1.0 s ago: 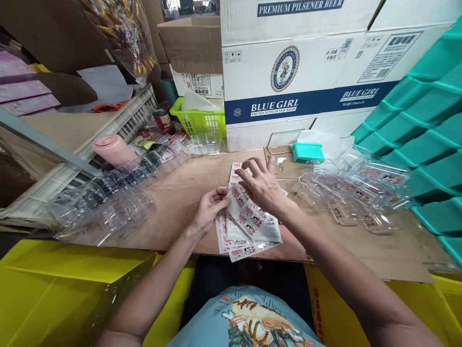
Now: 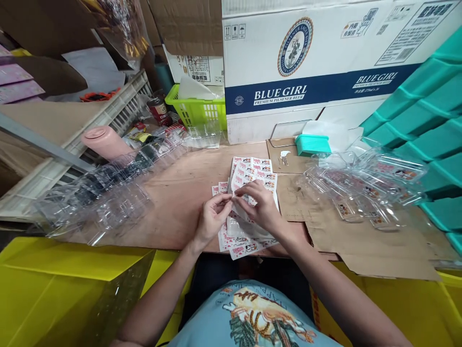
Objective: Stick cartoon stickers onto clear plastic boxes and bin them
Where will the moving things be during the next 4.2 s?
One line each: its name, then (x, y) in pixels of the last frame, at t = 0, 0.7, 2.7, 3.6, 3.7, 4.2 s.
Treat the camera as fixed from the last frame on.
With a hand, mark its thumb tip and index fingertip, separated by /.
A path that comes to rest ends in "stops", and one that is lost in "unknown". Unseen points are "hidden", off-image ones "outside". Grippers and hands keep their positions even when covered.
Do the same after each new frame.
partly used cartoon sticker sheet: (253, 193) (249, 194) (190, 180) stops
clear plastic box: hidden hidden (121, 209) (219, 208) (227, 210) (245, 210)
cartoon sticker: hidden (269, 173) (155, 164) (228, 203) (235, 208) (249, 212)
left hand: (234, 202)/(236, 198) (229, 201)/(226, 186) (127, 218)/(121, 200) (223, 210)/(227, 200) (234, 214)/(236, 207) (251, 217)/(252, 209)
right hand: (238, 194)/(236, 197) (273, 168)/(270, 175) (134, 202)/(160, 162) (247, 233)/(240, 204) (256, 240)/(247, 212) (270, 241)/(258, 215)

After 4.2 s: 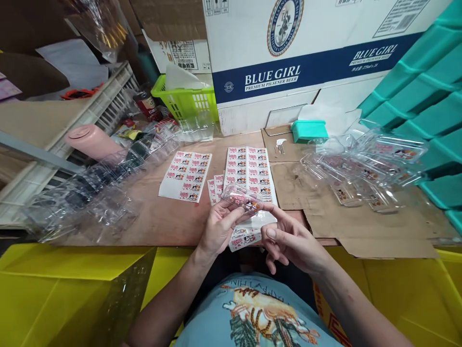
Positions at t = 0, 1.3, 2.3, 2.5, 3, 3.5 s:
partly used cartoon sticker sheet: (186, 175) (186, 175) (186, 175) (186, 175) (201, 175) (237, 182)
clear plastic box: (240, 201) (245, 203) (369, 141) (349, 142) hidden hidden
cartoon sticker: (244, 203) (249, 204) (365, 142) hidden hidden hidden
left hand: (247, 209)/(247, 201) (242, 199)/(246, 201) (227, 195)/(223, 182) (219, 196)/(216, 184) (193, 198)/(197, 195) (220, 192)/(223, 190)
right hand: (267, 231)/(255, 206) (259, 224)/(254, 206) (367, 147)/(394, 120) (331, 156)/(338, 134) (219, 192)/(218, 183) (258, 178)/(272, 153)

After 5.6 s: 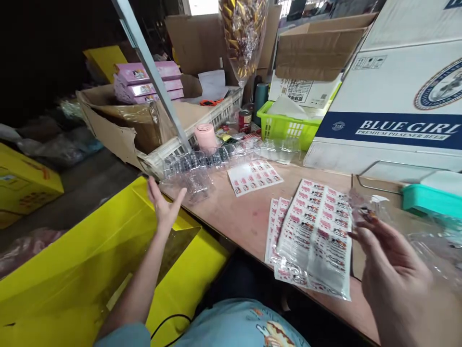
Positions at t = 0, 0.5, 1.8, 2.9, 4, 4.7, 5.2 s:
clear plastic box: hidden (239, 179) (316, 239) (314, 237) (330, 235) hidden hidden
clear plastic box: hidden hidden hidden hidden hidden (251, 182) (256, 205)
cartoon sticker: (363, 210) (312, 200) (327, 248) (321, 244) (332, 243) hidden hidden
left hand: (187, 193)/(155, 178) (240, 192)/(229, 173) (319, 252)/(312, 233) (324, 255)/(323, 241) (331, 237)/(332, 237) (256, 199)/(255, 173) (235, 193)/(236, 174)
right hand: (361, 233)/(370, 219) (303, 224)/(312, 203) (365, 304)/(341, 266) (350, 287)/(326, 251) (335, 270)/(368, 239) (317, 209)/(326, 183) (257, 213)/(261, 178)

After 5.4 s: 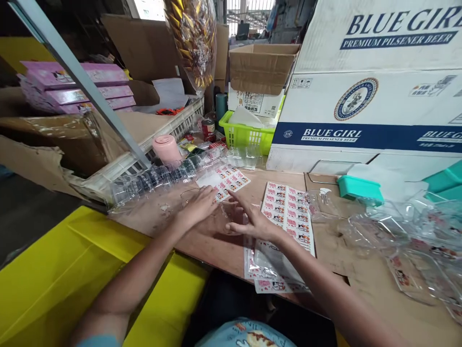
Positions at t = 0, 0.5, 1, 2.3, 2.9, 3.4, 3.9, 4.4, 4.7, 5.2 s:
partly used cartoon sticker sheet: (224, 181) (227, 181) (256, 178) (302, 257) (310, 245) (310, 235) stops
clear plastic box: (225, 222) (225, 222) (225, 222) (225, 222) (225, 222) (225, 222) (228, 231) (266, 238) (266, 239) (275, 245)
cartoon sticker: hidden hidden hidden hidden (335, 218) (319, 219) (312, 213) (331, 197) (310, 234) (289, 251)
left hand: (216, 203)/(218, 196) (221, 199)/(221, 195) (252, 205)/(253, 208) (303, 234)/(297, 228) (301, 228)/(311, 218) (298, 244)/(306, 218) (251, 244)/(247, 246) (282, 261)/(288, 245) (282, 249)/(284, 239) (295, 257)/(294, 246)
right hand: (230, 228)/(229, 193) (251, 204)/(248, 198) (259, 178)/(261, 178) (307, 232)/(298, 227) (350, 218)/(346, 222) (347, 226)/(339, 228) (304, 269)/(319, 222) (289, 253)/(326, 208) (331, 281)/(319, 241) (327, 302)/(303, 260)

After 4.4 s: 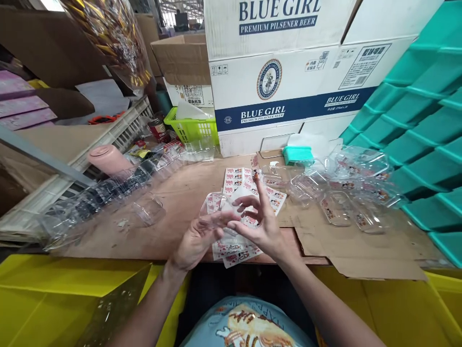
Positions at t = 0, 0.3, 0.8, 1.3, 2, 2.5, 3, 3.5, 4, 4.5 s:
partly used cartoon sticker sheet: (258, 204) (258, 204) (258, 204) (258, 204) (258, 204) (258, 204) (258, 204) (258, 204) (249, 200) (236, 224)
clear plastic box: (225, 218) (227, 219) (235, 221) (234, 222) (233, 221) (237, 219) (239, 209) (340, 158) hidden hidden
cartoon sticker: (256, 166) (244, 201) (234, 221) (234, 220) (238, 221) (239, 218) (247, 215) hidden hidden hidden
left hand: (220, 231)/(231, 216) (228, 221)/(231, 213) (239, 225)/(239, 216) (238, 225)/(239, 216) (229, 213)/(235, 213) (228, 212)/(237, 208) (242, 208)/(246, 210) (228, 209)/(217, 190) (248, 197)/(244, 192) (232, 202)/(234, 201)
right hand: (231, 222)/(257, 176) (259, 233)/(252, 205) (261, 249)/(247, 225) (257, 247)/(246, 225) (254, 244)/(246, 225) (249, 241)/(251, 217) (252, 230)/(264, 196) (327, 159)/(332, 145) (258, 185)/(258, 170) (235, 201)/(230, 200)

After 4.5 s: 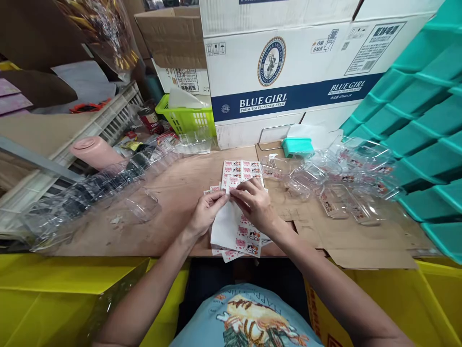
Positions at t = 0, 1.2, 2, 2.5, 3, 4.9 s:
partly used cartoon sticker sheet: (237, 224) (176, 211) stops
clear plastic box: (142, 206) (142, 206) (203, 206) (225, 210) (228, 212) (319, 143)
cartoon sticker: hidden (231, 190) (222, 162) (231, 213) (231, 214) hidden
left hand: (231, 198)/(233, 196) (234, 207)/(237, 187) (175, 202)/(189, 207) (227, 215)/(227, 205) (233, 220)/(232, 211) unknown
right hand: (234, 197)/(229, 195) (248, 185)/(245, 185) (199, 222)/(227, 169) (268, 241)/(245, 215) (267, 237)/(245, 219) (303, 152)/(312, 130)

